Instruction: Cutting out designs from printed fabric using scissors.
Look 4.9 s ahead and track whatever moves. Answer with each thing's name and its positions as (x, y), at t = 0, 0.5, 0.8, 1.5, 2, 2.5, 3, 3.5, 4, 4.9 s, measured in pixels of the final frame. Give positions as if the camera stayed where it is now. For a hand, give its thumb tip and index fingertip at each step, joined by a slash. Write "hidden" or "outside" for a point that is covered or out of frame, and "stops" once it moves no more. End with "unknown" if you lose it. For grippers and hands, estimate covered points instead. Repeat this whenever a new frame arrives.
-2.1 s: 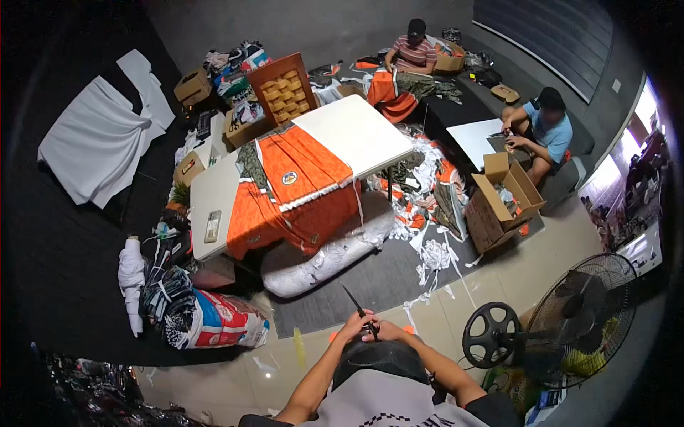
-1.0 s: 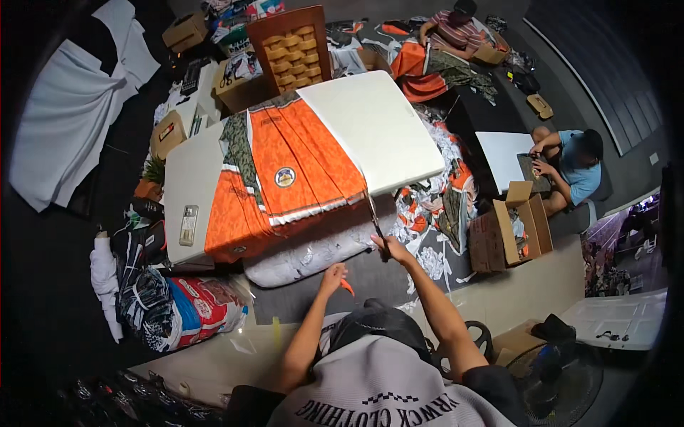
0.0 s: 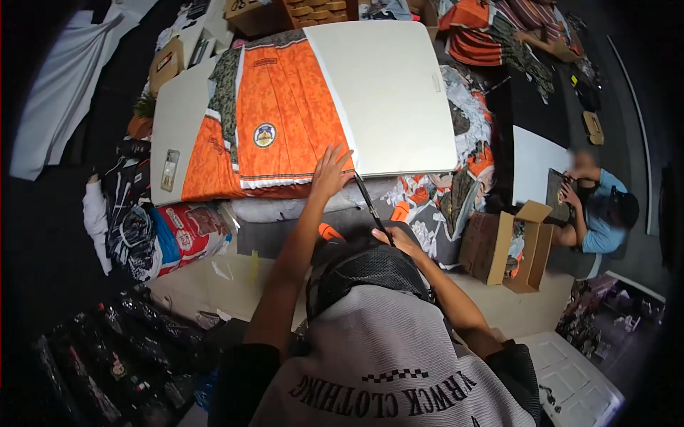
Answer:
large black tailor's scissors: (373, 211) (366, 205) (366, 202) (367, 203) (366, 201) (366, 198) (364, 194) (366, 196) (364, 192) (363, 190)
left hand: (351, 171)/(349, 152) (353, 169)/(359, 154) (353, 169)/(360, 156) (354, 172)/(362, 157) (354, 173)/(362, 157) (353, 164)/(361, 144) (351, 166)/(359, 147) (352, 168)/(359, 148) (353, 168)/(359, 139) unknown
right hand: (373, 233)/(382, 244) (361, 226)/(367, 238) (360, 225)/(366, 234) (358, 226)/(368, 237) (359, 224)/(367, 236) (360, 221)/(369, 235) (357, 217)/(367, 229) (359, 217)/(369, 230) (355, 209)/(363, 222) (355, 209)/(364, 220)

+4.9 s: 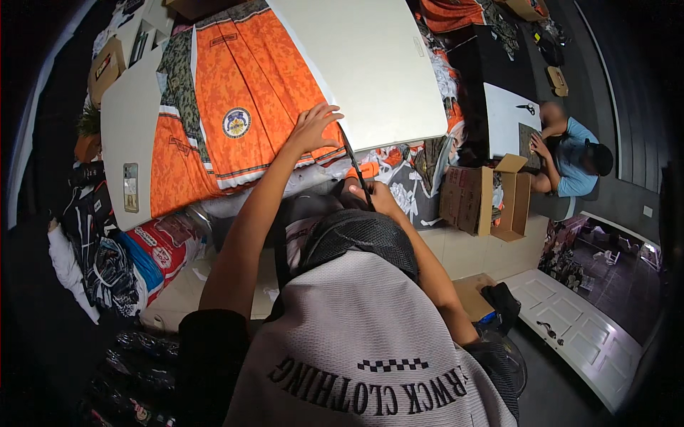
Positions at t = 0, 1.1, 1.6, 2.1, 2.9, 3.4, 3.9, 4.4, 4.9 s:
large black tailor's scissors: (356, 168) (355, 160) (353, 155) (350, 151) (351, 153) (380, 169) (397, 195) (405, 182) (365, 161)
right hand: (353, 189)/(361, 199) (350, 181)/(360, 193) (347, 177)/(360, 190) (344, 171)/(360, 184) (345, 172)/(360, 186) (376, 194)/(377, 206) (390, 215)/(391, 229) (402, 200)/(402, 215) (362, 167)/(369, 193)

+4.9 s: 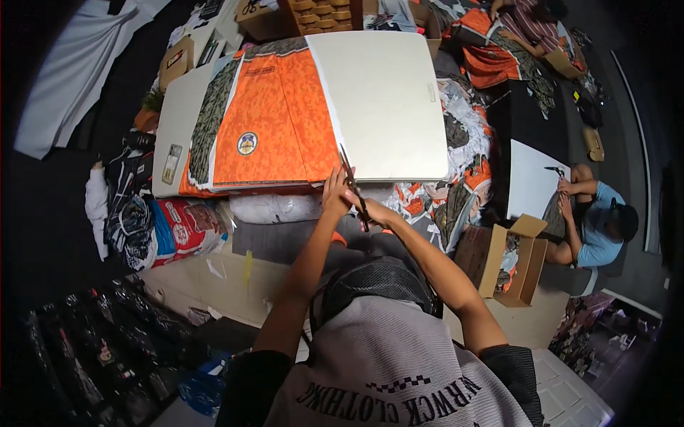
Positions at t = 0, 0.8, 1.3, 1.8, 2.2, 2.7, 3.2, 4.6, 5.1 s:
large black tailor's scissors: (355, 189) (346, 172) (344, 169) (342, 166) (345, 164) (342, 157) (339, 153) (337, 143) (336, 136)
left hand: (355, 189)/(352, 168) (357, 192)/(358, 171) (356, 195)/(357, 174) (353, 198)/(352, 182) (353, 200)/(350, 189) (356, 202)/(351, 194) (356, 203)/(351, 190) stops
right hand: (348, 192)/(356, 220) (339, 177)/(348, 201) (334, 171)/(346, 195) (334, 170)/(345, 194) (334, 167)/(344, 190) (333, 161)/(343, 185) (331, 157)/(341, 183) (327, 148)/(339, 171) (327, 139)/(339, 163)

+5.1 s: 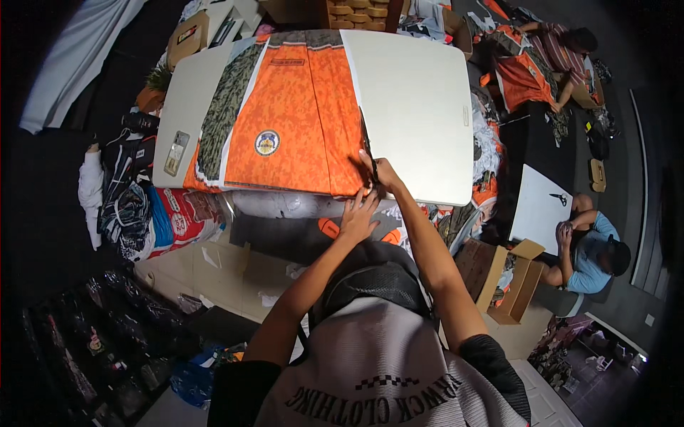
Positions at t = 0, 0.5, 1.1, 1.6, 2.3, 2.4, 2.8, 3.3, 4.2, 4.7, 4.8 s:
large black tailor's scissors: (368, 148) (365, 146) (363, 141) (363, 135) (363, 123) (362, 121) (361, 117) (360, 110) (355, 100) (354, 91) (354, 90)
right hand: (358, 151)/(366, 177) (356, 151)/(365, 174) (353, 146)/(362, 171) (352, 140)/(362, 164) (352, 127)/(364, 151) (351, 126)/(363, 149) (351, 121)/(362, 144) (350, 115)/(362, 137) (346, 104)/(358, 126) (344, 93)/(355, 116) (343, 90)/(354, 114)

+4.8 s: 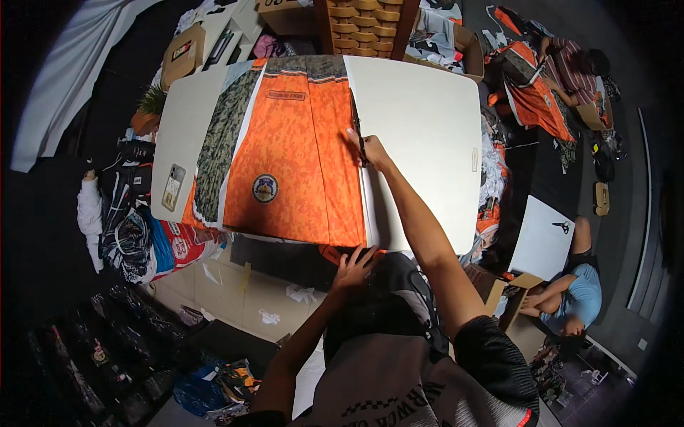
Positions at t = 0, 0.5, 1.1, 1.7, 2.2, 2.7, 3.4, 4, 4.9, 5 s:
large black tailor's scissors: (358, 127) (357, 117) (355, 106) (353, 99) (349, 92) (402, 191) (419, 206) stops
orange and camouflage printed fabric: (285, 153) (286, 153) (287, 153) (287, 154) (286, 155) (285, 151) (271, 142) (277, 147) (293, 159) (286, 159)
left hand: (374, 274)/(380, 254) (373, 275)/(382, 255) (375, 276)/(382, 254) (374, 277)/(381, 255) (374, 273)/(382, 253) (350, 254)/(353, 231) (263, 197)/(260, 183) (218, 223)/(219, 222) (260, 287)/(261, 285) (259, 280)/(260, 277)
right hand: (347, 130)/(357, 155) (347, 120)/(357, 144) (345, 110)/(356, 134) (344, 102)/(356, 125) (341, 94)/(353, 117) (393, 203)/(403, 221) (403, 214)/(417, 214) (383, 223)/(389, 226) (380, 303)/(381, 300) (374, 296)/(378, 297)

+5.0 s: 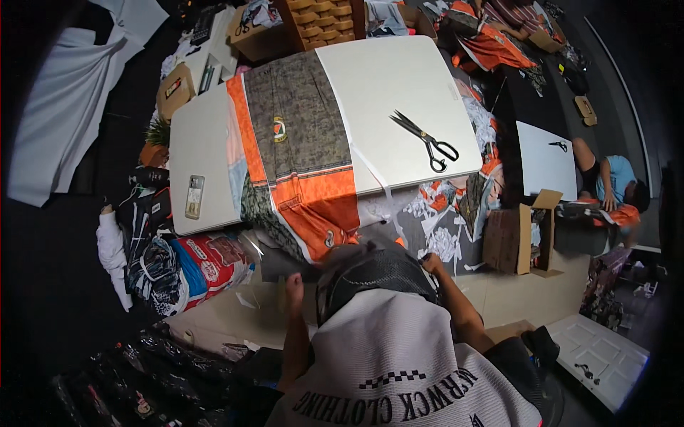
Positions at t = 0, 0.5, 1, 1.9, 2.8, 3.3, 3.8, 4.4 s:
large black tailor's scissors: (425, 139) (425, 139) (425, 139) (437, 173) (450, 197) (431, 209) (395, 219) (387, 199)
orange and camouflage printed fabric: (300, 152) (312, 143) (309, 139) (290, 140) (310, 131) (311, 137) (311, 137) (315, 140)
left hand: (300, 271)/(300, 269) (331, 203)/(338, 199) (363, 210)/(368, 189) (331, 79)/(317, 68) (290, 185)/(272, 174) (319, 185)/(314, 165) (370, 176)/(375, 158) (364, 190)/(370, 179)
right hand: (417, 261)/(421, 263) (415, 231)/(413, 233) (445, 181)/(445, 175) (450, 214)/(452, 207) (439, 230)/(442, 233) (423, 240)/(423, 246) (395, 243)/(397, 255) (384, 221)/(389, 234)

